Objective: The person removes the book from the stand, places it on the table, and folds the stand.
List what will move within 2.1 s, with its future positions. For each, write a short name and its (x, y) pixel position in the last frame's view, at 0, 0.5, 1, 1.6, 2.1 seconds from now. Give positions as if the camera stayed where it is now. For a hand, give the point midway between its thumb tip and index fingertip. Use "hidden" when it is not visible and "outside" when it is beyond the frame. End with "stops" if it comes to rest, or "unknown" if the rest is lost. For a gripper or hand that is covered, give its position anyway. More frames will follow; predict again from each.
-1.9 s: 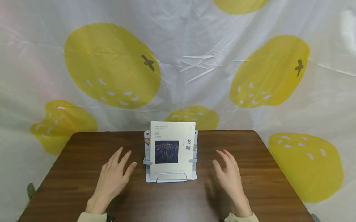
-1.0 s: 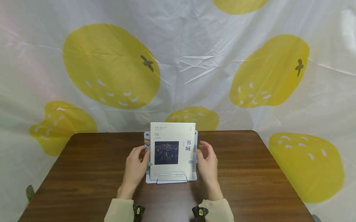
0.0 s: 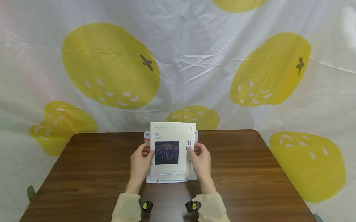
white book with dark cover picture: (172, 150) (173, 149) (173, 141) (176, 131) (185, 131)
left hand: (156, 145) (155, 145) (154, 139) (156, 128) (165, 128)
right hand: (193, 145) (194, 143) (195, 136) (199, 127) (209, 126)

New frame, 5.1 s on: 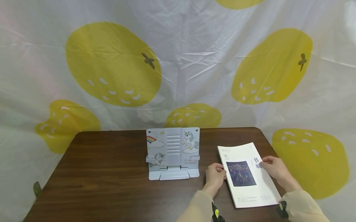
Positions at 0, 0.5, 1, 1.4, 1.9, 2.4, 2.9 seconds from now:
left hand: (224, 166) (223, 167) (221, 167) (221, 168) (226, 167) (214, 164) (187, 149)
right hand: (259, 159) (256, 161) (256, 163) (255, 162) (247, 159) (234, 152) (215, 143)

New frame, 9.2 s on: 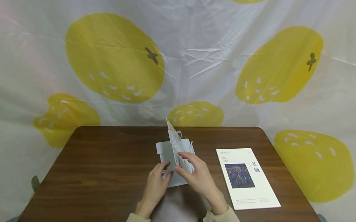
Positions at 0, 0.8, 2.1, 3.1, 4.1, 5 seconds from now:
pale blue unicorn book stand: (177, 155) (178, 155) (184, 156) (190, 154) stops
left hand: (174, 164) (174, 161) (176, 160) (178, 161) (176, 162) (173, 156)
right hand: (179, 158) (178, 159) (196, 153) (210, 152) (210, 152) (206, 153)

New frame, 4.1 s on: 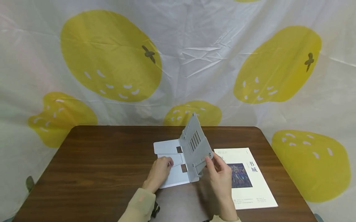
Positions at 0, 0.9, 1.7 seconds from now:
pale blue unicorn book stand: (188, 154) (186, 154) (177, 157)
left hand: (174, 162) (170, 156) (173, 138)
right hand: (208, 152) (203, 153) (185, 158)

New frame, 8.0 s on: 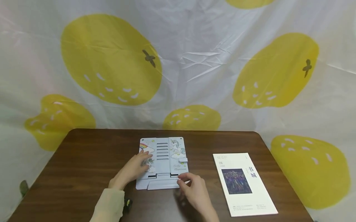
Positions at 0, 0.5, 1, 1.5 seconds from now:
left hand: (154, 158) (152, 177) (152, 181) (151, 177)

